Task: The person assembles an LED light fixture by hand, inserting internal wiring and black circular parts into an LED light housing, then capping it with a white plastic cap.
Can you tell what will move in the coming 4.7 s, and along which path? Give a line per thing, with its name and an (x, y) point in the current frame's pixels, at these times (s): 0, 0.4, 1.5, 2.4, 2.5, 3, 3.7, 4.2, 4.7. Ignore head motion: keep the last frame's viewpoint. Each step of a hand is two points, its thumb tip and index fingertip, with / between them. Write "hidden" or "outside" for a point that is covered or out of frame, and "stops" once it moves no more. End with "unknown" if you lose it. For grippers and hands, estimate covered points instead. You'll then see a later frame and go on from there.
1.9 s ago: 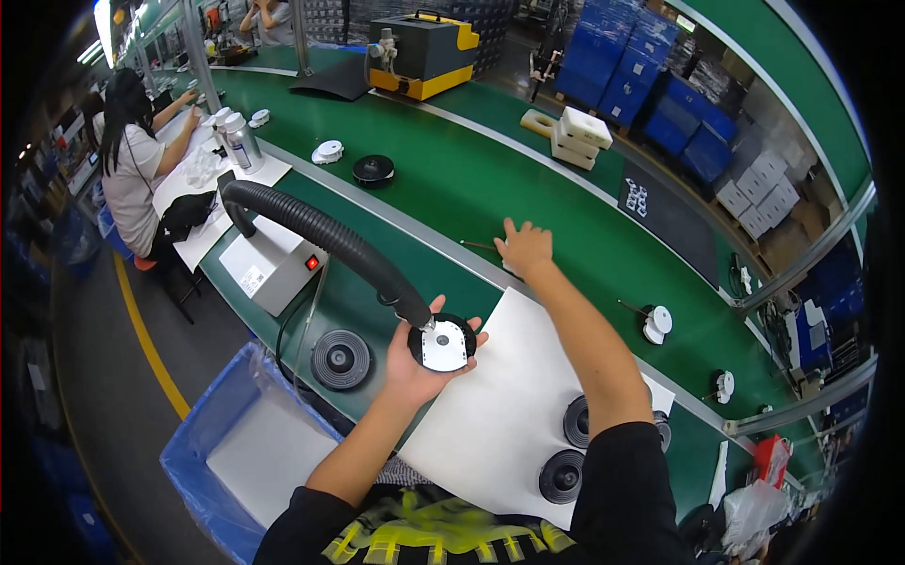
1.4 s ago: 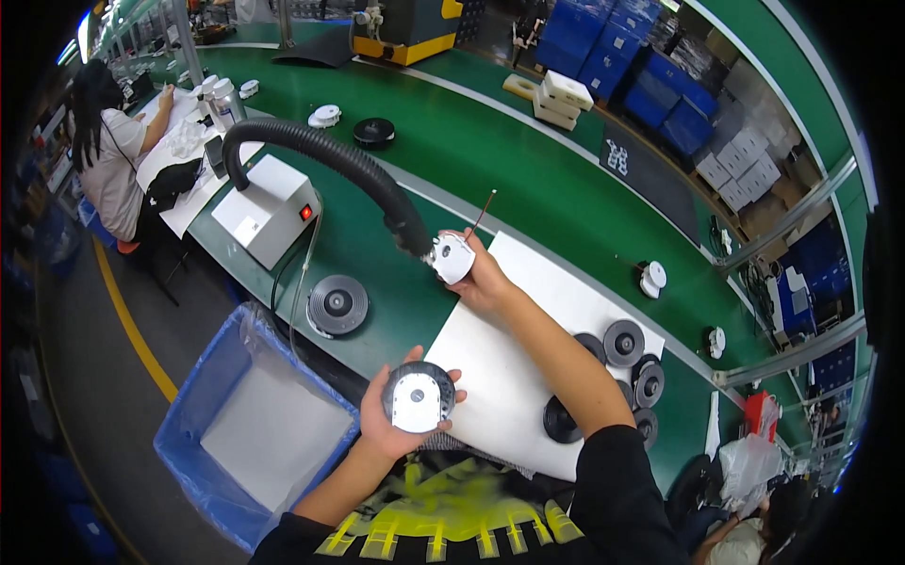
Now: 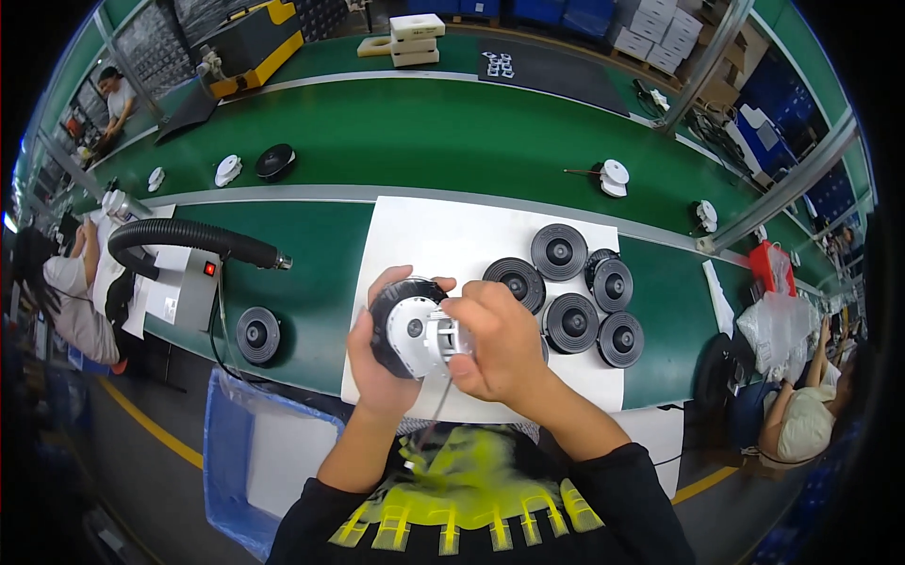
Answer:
black round disc with white plate: (409, 326) (436, 333) (441, 326) (415, 339) (418, 340) (416, 342) (420, 343) (425, 352) (443, 347)
white LED housing with wire: (451, 336) (450, 340) (460, 337) (444, 345) (445, 347) (446, 350) (449, 353) (453, 362) (463, 355)
left hand: (359, 309)/(407, 267) (411, 339)/(437, 285) (436, 334)/(460, 291) (407, 348)/(434, 290) (409, 351)/(439, 293) (405, 353)/(442, 294) (407, 354)/(443, 297) (409, 363)/(453, 309) (430, 366)/(472, 314)
right hand: (447, 360)/(454, 301) (440, 367)/(447, 310) (453, 359)/(413, 320) (437, 364)/(443, 317) (437, 368)/(442, 320) (438, 375)/(443, 330) (440, 376)/(453, 329) (447, 386)/(454, 349) (456, 387)/(418, 360)

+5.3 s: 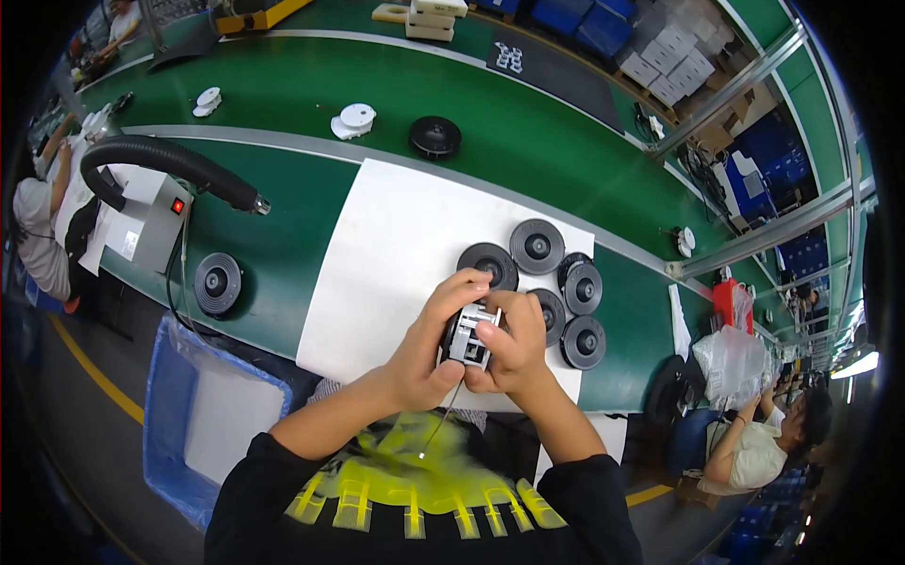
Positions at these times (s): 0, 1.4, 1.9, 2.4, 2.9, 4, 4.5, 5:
black round disc with white plate: (451, 336) (640, 221) stops
white LED housing with wire: (475, 335) (648, 218) stops
black round disc with white plate: (434, 136) (384, 253) (267, 217) (225, 339) (226, 326) (312, 298) (320, 285) (367, 291)
white LED housing with wire: (353, 120) (397, 143) (386, 143) (289, 225) (291, 226) (335, 301) (344, 308) (371, 302)
left hand: (454, 361)/(473, 282) (404, 310)/(401, 253) (261, 216)/(278, 191) (229, 319)/(257, 293) (237, 305)/(251, 280) (290, 272)/(354, 243) (329, 289)/(381, 255) (364, 284)/(406, 248)
right hand: (456, 366)/(471, 314) (386, 138)/(399, 118) (392, 122)/(396, 117) (314, 194)/(296, 193) (326, 194)/(302, 213) (368, 326)/(376, 266) (367, 348)/(375, 298) (397, 331)/(368, 276)

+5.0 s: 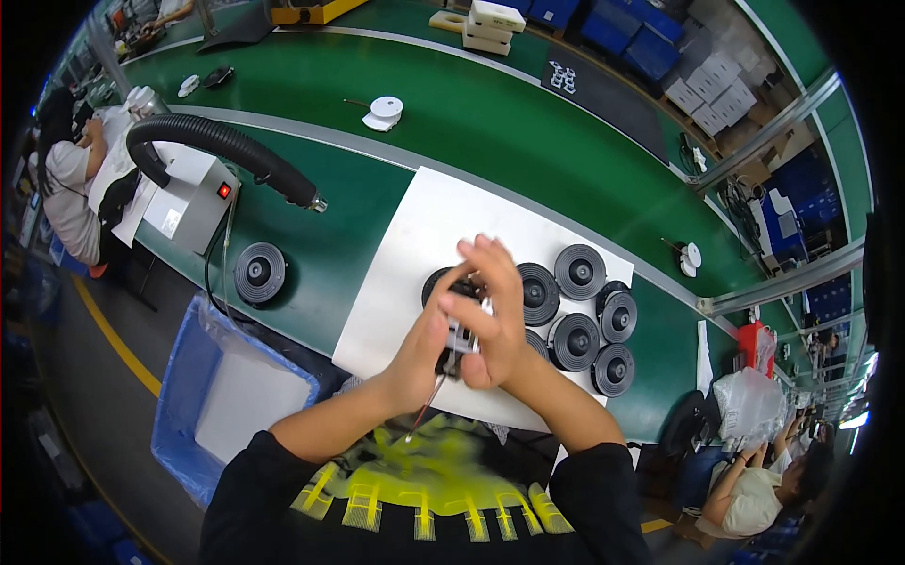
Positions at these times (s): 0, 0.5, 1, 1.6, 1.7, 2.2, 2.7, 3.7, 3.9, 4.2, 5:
black round disc with white plate: (455, 314) (566, 183) (653, 235) stops
white LED housing with wire: (465, 328) (572, 196) (660, 235) stops
black round disc with white plate: (436, 287) (453, 297) (358, 251) (334, 223) (335, 255) (293, 350) (323, 224) (471, 330) (471, 331) (471, 337) (570, 187)
white LED housing with wire: (383, 113) (383, 113) (397, 106) (389, 124) (353, 132) (289, 257) (392, 280) (493, 341) (493, 341) (502, 344) (587, 184)
left hand: (430, 297)/(470, 263) (439, 292)/(428, 256) (331, 252)/(364, 227) (307, 213)/(323, 187) (307, 233)/(328, 210) (265, 327)/(284, 300) (299, 207)/(336, 189) (409, 304)/(464, 267) (419, 315)/(467, 273) (440, 339)/(474, 286) (518, 156)/(537, 175)
right hand: (460, 349)/(436, 290) (567, 173)/(579, 151) (400, 114)/(425, 109) (408, 121)/(416, 112) (402, 120)/(393, 123) (373, 202)/(339, 216) (462, 207)/(410, 207) (451, 344)/(469, 301) (453, 348)/(471, 306) (455, 360)/(455, 311) (590, 383)/(604, 361)

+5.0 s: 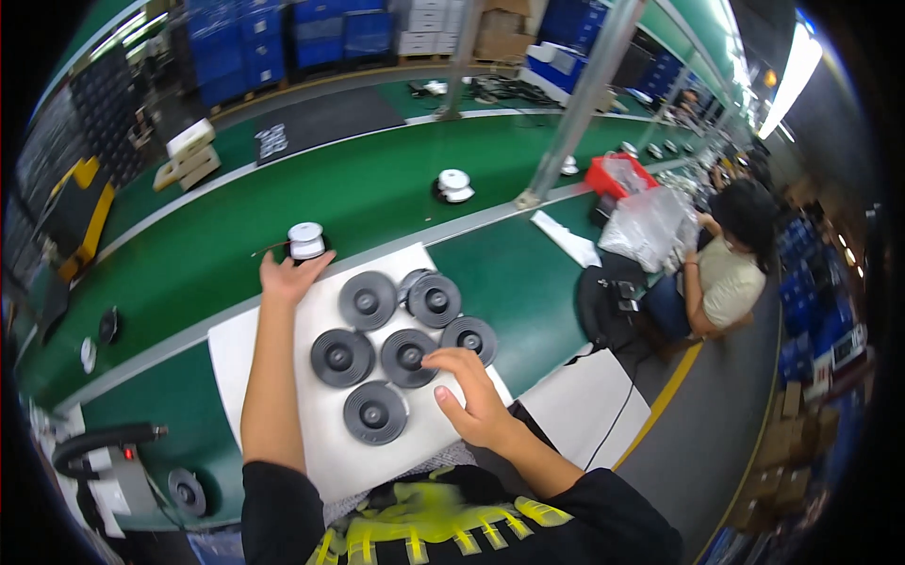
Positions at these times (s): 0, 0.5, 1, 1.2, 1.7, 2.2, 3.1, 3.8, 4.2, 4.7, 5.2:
black round disc with white plate: (304, 249) (358, 220) stops
white LED housing with wire: (305, 239) (356, 217) stops
black round disc with white plate: (341, 357) (341, 357) (341, 357) (341, 357) (341, 357) (341, 357) (341, 357) (341, 357) (341, 357) (336, 357) (253, 352)
left hand: (272, 250)/(302, 247) (269, 317)/(275, 336) (282, 323)/(281, 348) (284, 322)/(283, 348) (286, 320)/(287, 347) (288, 320)/(287, 348) (300, 321)/(298, 346) (306, 320)/(305, 345) (323, 333)/(314, 333) (348, 391)/(350, 345) (222, 356)/(243, 319)
right hand: (437, 389)/(431, 363) (409, 374)/(398, 367) (359, 293)/(340, 311) (378, 294)/(357, 318) (387, 291)/(365, 313) (385, 292)/(366, 314) (387, 297)/(365, 319) (384, 297)/(362, 319) (383, 297)/(363, 319) (381, 292)/(359, 315) (387, 289)/(367, 308)

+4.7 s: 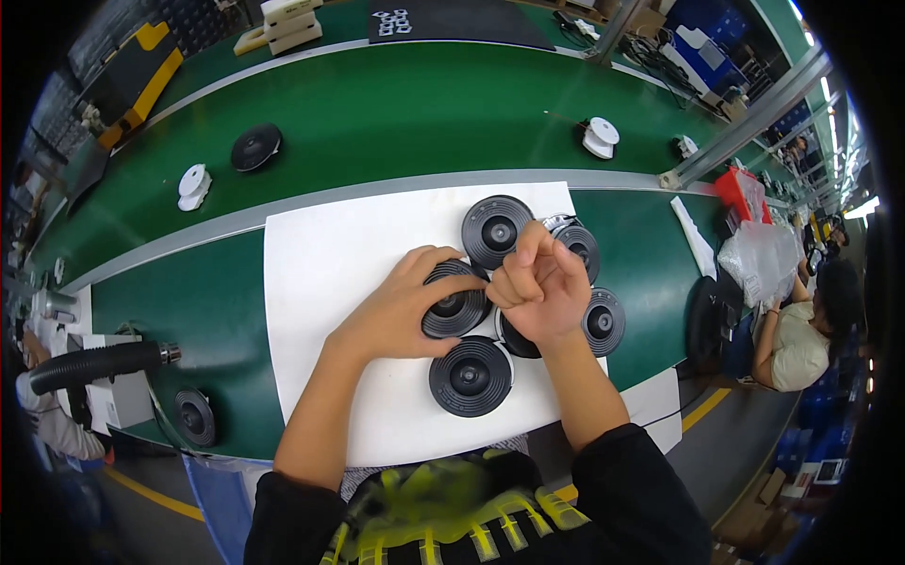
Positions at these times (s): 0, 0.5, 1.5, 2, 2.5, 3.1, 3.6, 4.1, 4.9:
black round disc with white plate: (451, 298) (339, 264) (237, 338) (263, 395) (265, 457) (263, 347) (309, 434) (288, 445) (319, 451)
white LED housing with wire: (194, 186) (194, 186) (241, 179) (226, 236) (232, 338) (394, 454) (465, 415) (297, 501) (299, 479)
left hand: (450, 343)/(475, 288) (291, 262)/(334, 216) (196, 338)/(214, 290) (223, 381)/(239, 346) (230, 451)/(234, 418) (218, 341)/(233, 299) (226, 409)/(287, 339) (227, 445)/(260, 361) unknown
right hand: (566, 242)/(529, 262) (569, 239)/(540, 256) (229, 163)/(255, 137) (228, 204)/(225, 203) (240, 293)/(222, 316) (449, 331)/(342, 322) (541, 320)/(425, 316) (347, 509)/(306, 426) (325, 499)/(290, 432)

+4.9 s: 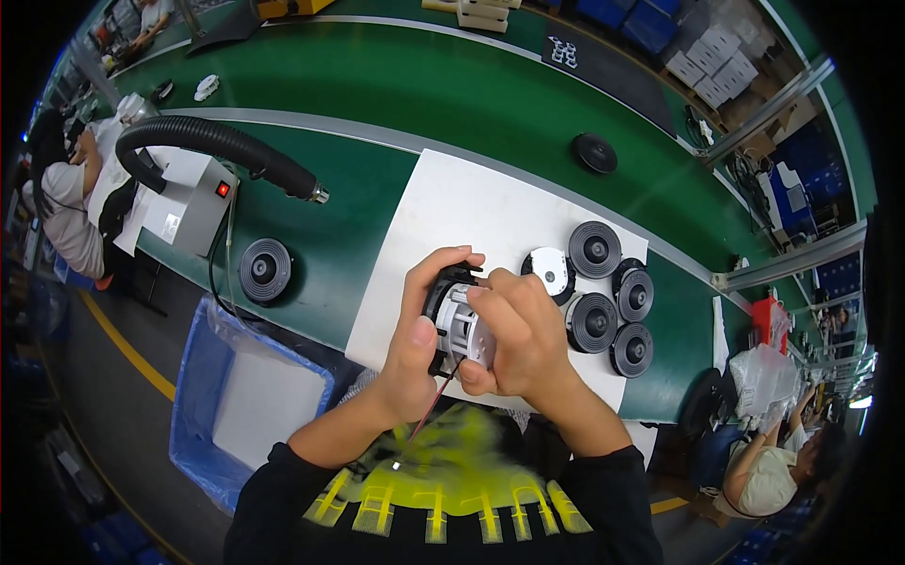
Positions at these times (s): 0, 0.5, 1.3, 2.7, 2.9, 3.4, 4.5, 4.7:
black round disc with white plate: (463, 324) (474, 334) (619, 154) stops
white LED housing with wire: (465, 328) (481, 345) (625, 150) stops
black round disc with white plate: (595, 153) (595, 153) (595, 153) (583, 283) (463, 289) (480, 319) (329, 235) (431, 279)
right hand: (453, 364)/(474, 289) (482, 373)/(462, 311) (601, 388)/(598, 378) (571, 396)/(573, 385) (580, 393)/(581, 380) (591, 389)/(593, 375) (597, 384)/(598, 374) (603, 384)/(604, 374)

